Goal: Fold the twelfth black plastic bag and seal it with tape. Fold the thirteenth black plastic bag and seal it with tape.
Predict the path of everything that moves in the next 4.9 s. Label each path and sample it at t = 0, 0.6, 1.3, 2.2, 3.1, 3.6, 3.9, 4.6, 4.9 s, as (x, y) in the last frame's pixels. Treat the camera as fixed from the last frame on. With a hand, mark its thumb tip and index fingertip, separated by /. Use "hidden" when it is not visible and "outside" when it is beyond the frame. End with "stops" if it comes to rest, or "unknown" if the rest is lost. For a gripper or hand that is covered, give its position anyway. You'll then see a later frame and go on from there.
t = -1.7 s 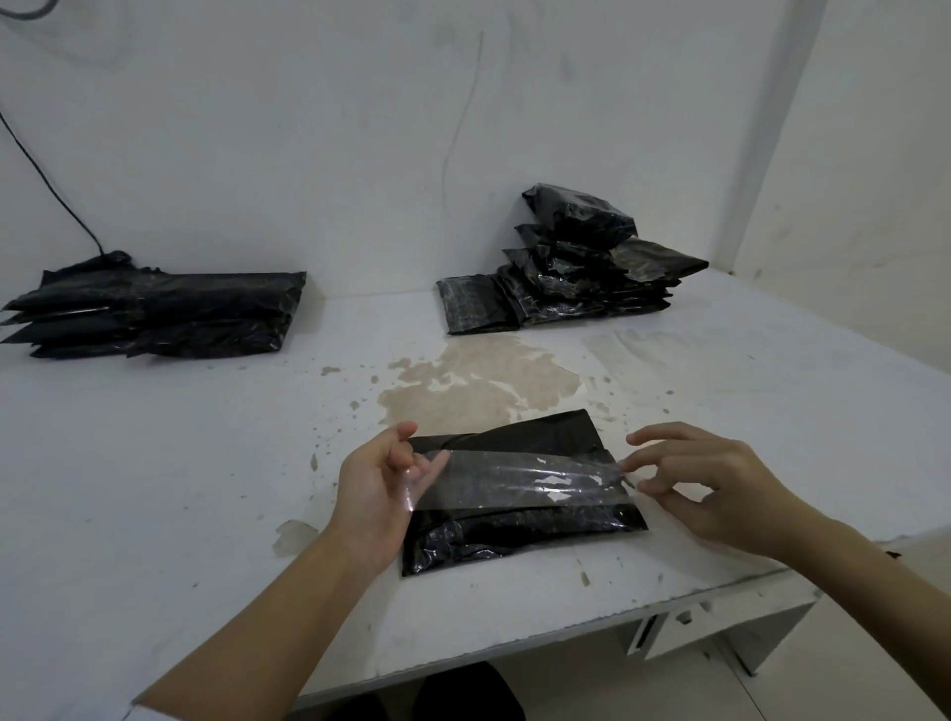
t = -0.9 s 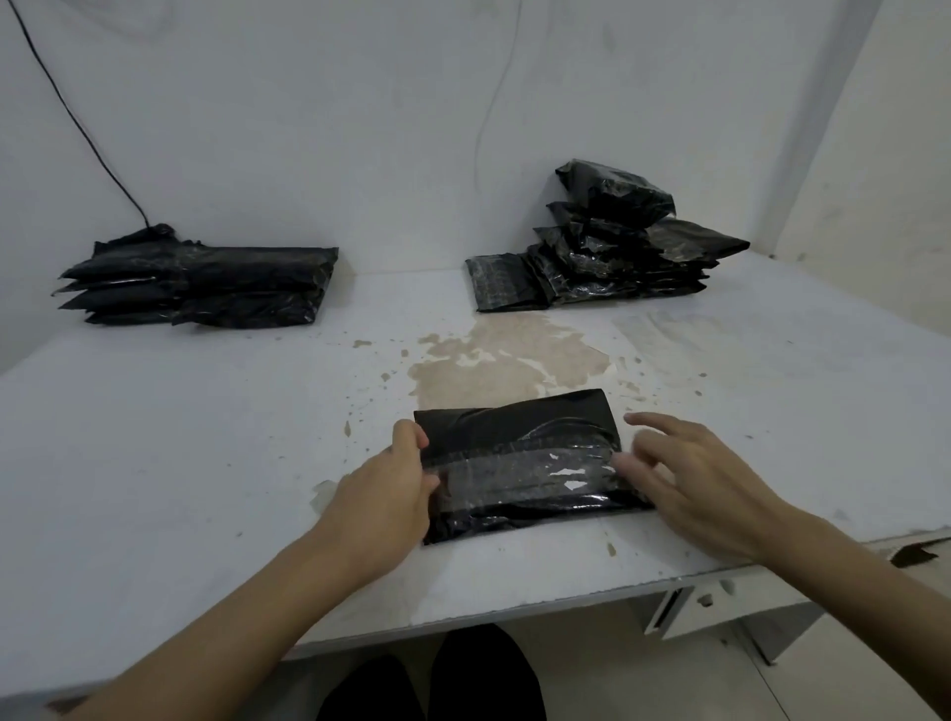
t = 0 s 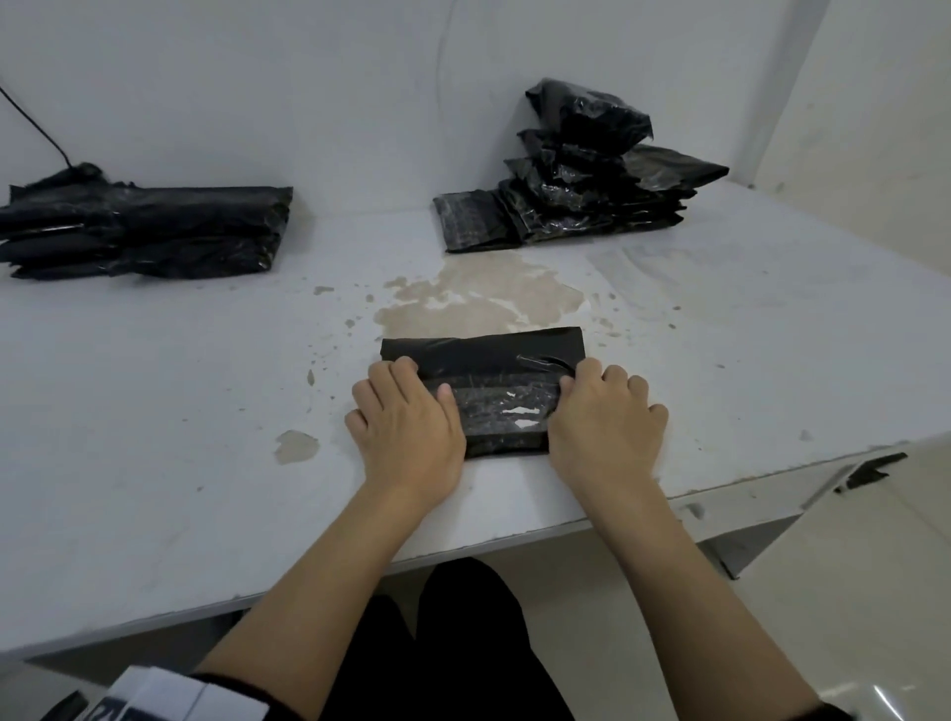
black plastic bag: (487, 391) (484, 385) (478, 390) (470, 338) (457, 341) (428, 254) (445, 235) (464, 214) (468, 209)
clear tape strip: (498, 407) (486, 408) (473, 408) (463, 372) (457, 368) (435, 306) hidden hidden hidden
left hand: (440, 383)/(412, 371) (471, 382)/(402, 369) (412, 371)/(388, 380) (383, 345)/(384, 370) (388, 332)/(388, 347) (356, 336)/(336, 319) unknown
right hand: (563, 370)/(581, 376) (499, 384)/(563, 395) (509, 367)/(552, 388) (477, 328)/(575, 343) (485, 316)/(546, 325) (468, 271)/(471, 228) unknown

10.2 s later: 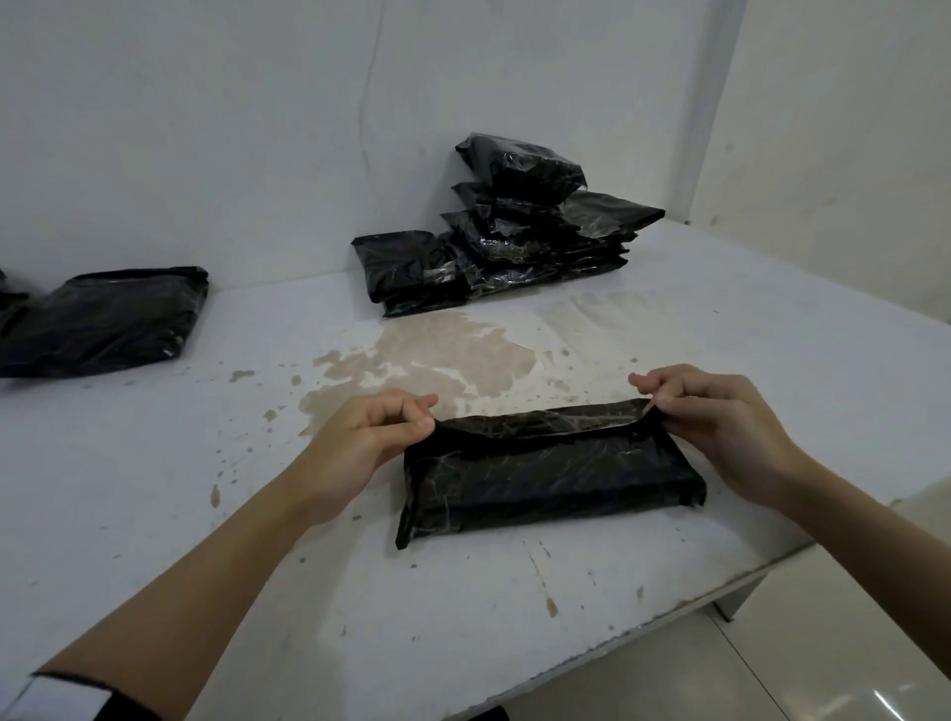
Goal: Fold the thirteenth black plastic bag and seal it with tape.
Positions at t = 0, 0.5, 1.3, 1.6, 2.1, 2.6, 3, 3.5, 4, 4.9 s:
black plastic bag: (547, 468) (549, 469) (550, 458) (547, 457) (548, 460) (553, 461) (509, 458) (502, 458) stops
left hand: (433, 426)/(432, 446) (465, 444)/(433, 452) (538, 501)/(512, 423) (534, 503)/(481, 472) (540, 501)/(516, 466) (538, 498)/(585, 433) (488, 502)/(539, 438) stops
right hand: (656, 406)/(656, 419) (625, 417)/(652, 426) (585, 457)/(601, 428) (600, 463)/(583, 396) (589, 428)/(580, 394) (614, 368)/(626, 397) (583, 362)/(601, 362) (603, 361)/(601, 368) (638, 342)/(624, 341) (625, 263)/(599, 265)

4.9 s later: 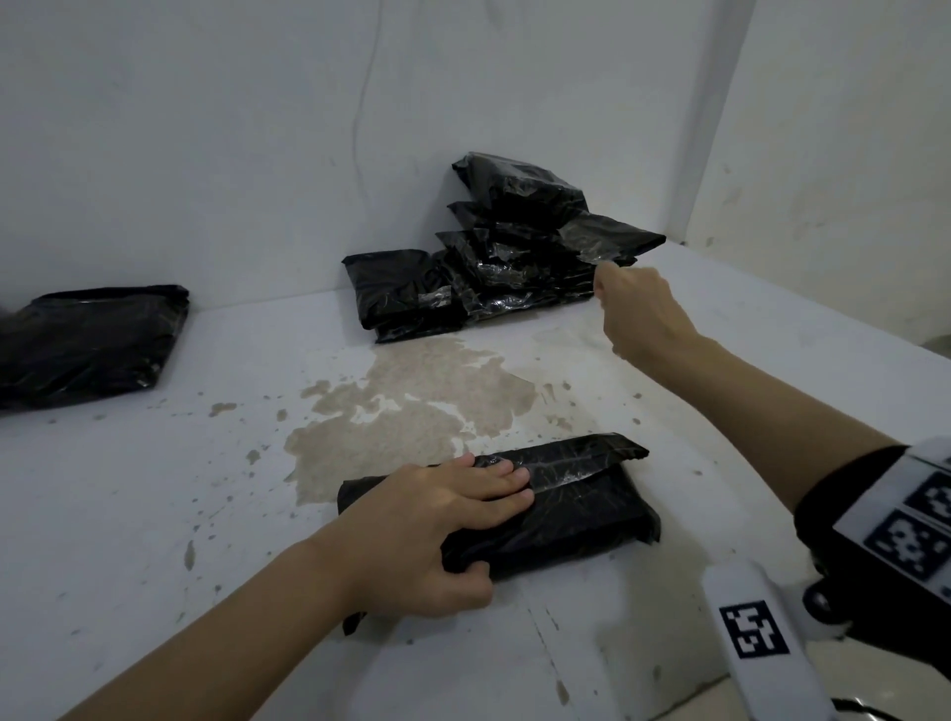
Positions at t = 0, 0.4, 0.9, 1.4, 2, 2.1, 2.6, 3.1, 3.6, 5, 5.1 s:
black plastic bag: (502, 516) (502, 518) (502, 517) (495, 518) (479, 524) stops
clear tape strip: hidden hidden (552, 283) (476, 251) (422, 278) (414, 306) (475, 396) (486, 415) (485, 412) (469, 483) (470, 484)
left hand: (487, 565)/(538, 489) (490, 568)/(540, 491) (488, 565)/(540, 486) (485, 486)/(480, 501) (341, 374)/(401, 413) (360, 380)/(403, 414) (384, 415)/(388, 437) (386, 419)/(392, 434) (386, 422)/(389, 440) (354, 485)/(354, 521) (356, 491)/(354, 522)
right hand: (631, 298)/(604, 299) (631, 284)/(601, 288) (596, 222)/(580, 234) (524, 187)/(515, 196) (493, 214)/(484, 218) (503, 245)/(493, 252) (564, 358)/(601, 286) (574, 396)/(655, 322) (583, 382)/(595, 394) (556, 451)/(570, 461) (555, 450)/(570, 458)

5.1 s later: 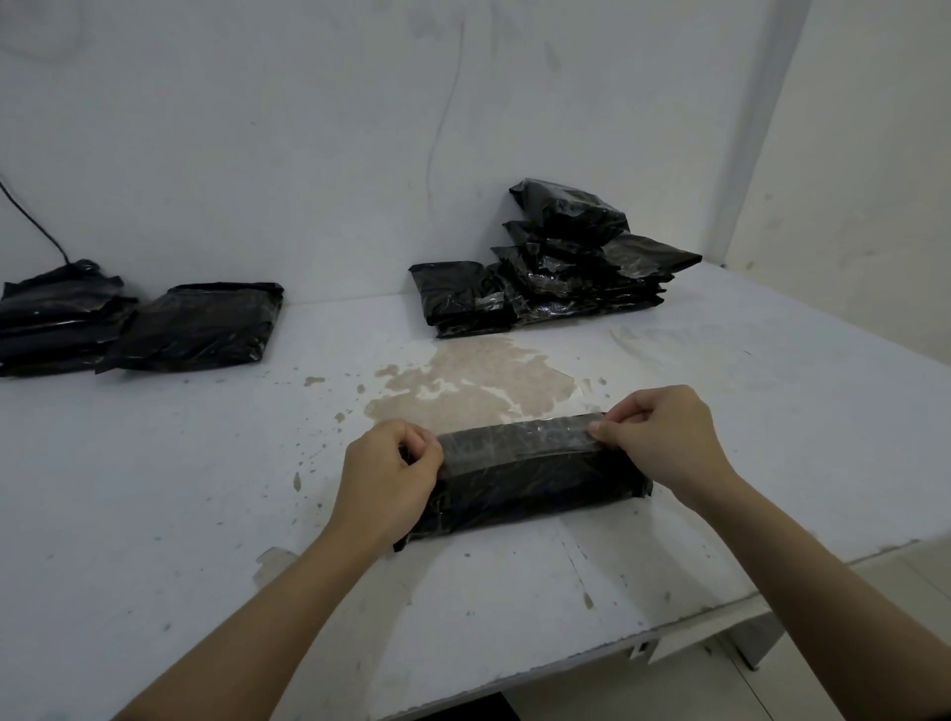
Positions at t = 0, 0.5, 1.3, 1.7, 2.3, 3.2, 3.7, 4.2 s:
black plastic bag: (520, 476) (516, 470) (523, 474) (510, 474) (518, 473) (513, 471) (517, 472) (484, 466)
clear tape strip: (517, 443) (517, 449) (520, 455) (507, 453) (515, 454) (509, 452) (513, 451) (480, 445)
left hand: (426, 441)/(424, 464) (445, 460)/(435, 421) (451, 434)/(431, 433) (382, 442)/(409, 417) (417, 423)/(417, 427) (424, 421)/(403, 410) (437, 415)/(416, 413) (419, 435)/(416, 404)
right hand: (589, 422)/(601, 428) (597, 434)/(603, 427) (583, 419)/(613, 440) (583, 407)/(610, 438) (593, 421)/(607, 420) (595, 424)/(602, 442) (556, 413)/(618, 442) (516, 530)/(501, 438)

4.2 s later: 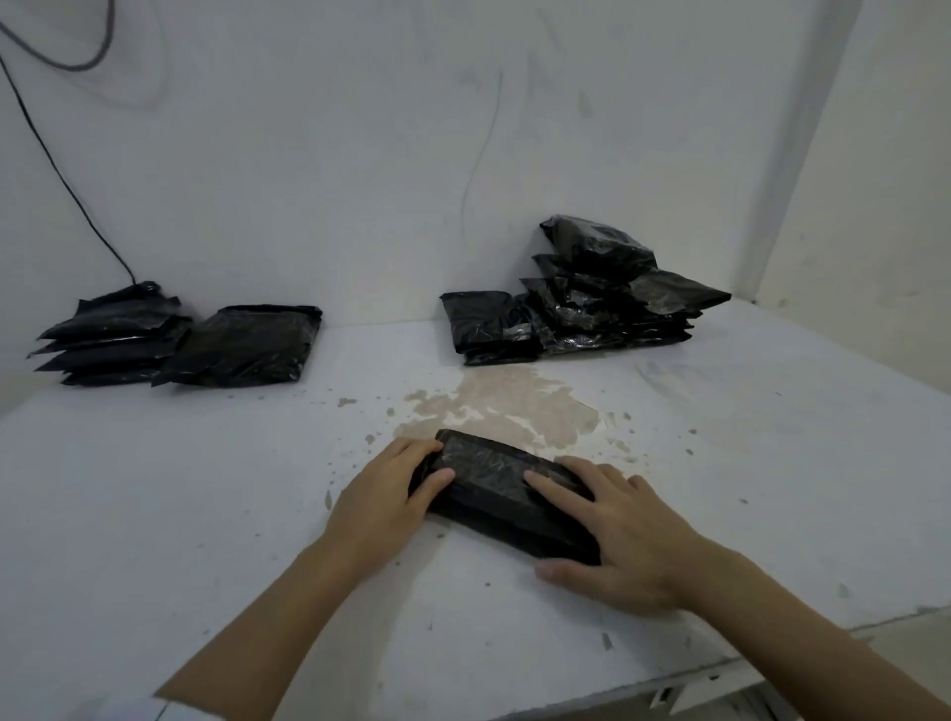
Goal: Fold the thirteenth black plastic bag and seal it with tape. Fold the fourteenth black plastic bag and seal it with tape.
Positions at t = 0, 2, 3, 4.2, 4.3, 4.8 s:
black plastic bag: (505, 494) (493, 304) stops
clear tape strip: (502, 473) (497, 298) stops
black plastic bag: (245, 346) (206, 331) (505, 549) (669, 524) (635, 524) (565, 621)
left hand: (445, 461)/(443, 430) (211, 521)/(222, 502) (464, 370)/(482, 384) (567, 416)/(583, 368) (556, 411)/(565, 386) (516, 533)/(506, 504)
right hand: (536, 562)/(523, 468) (246, 336)/(294, 338) (603, 393)/(555, 419) (667, 336)/(652, 350) (654, 343)/(639, 356) (597, 488)/(560, 490)

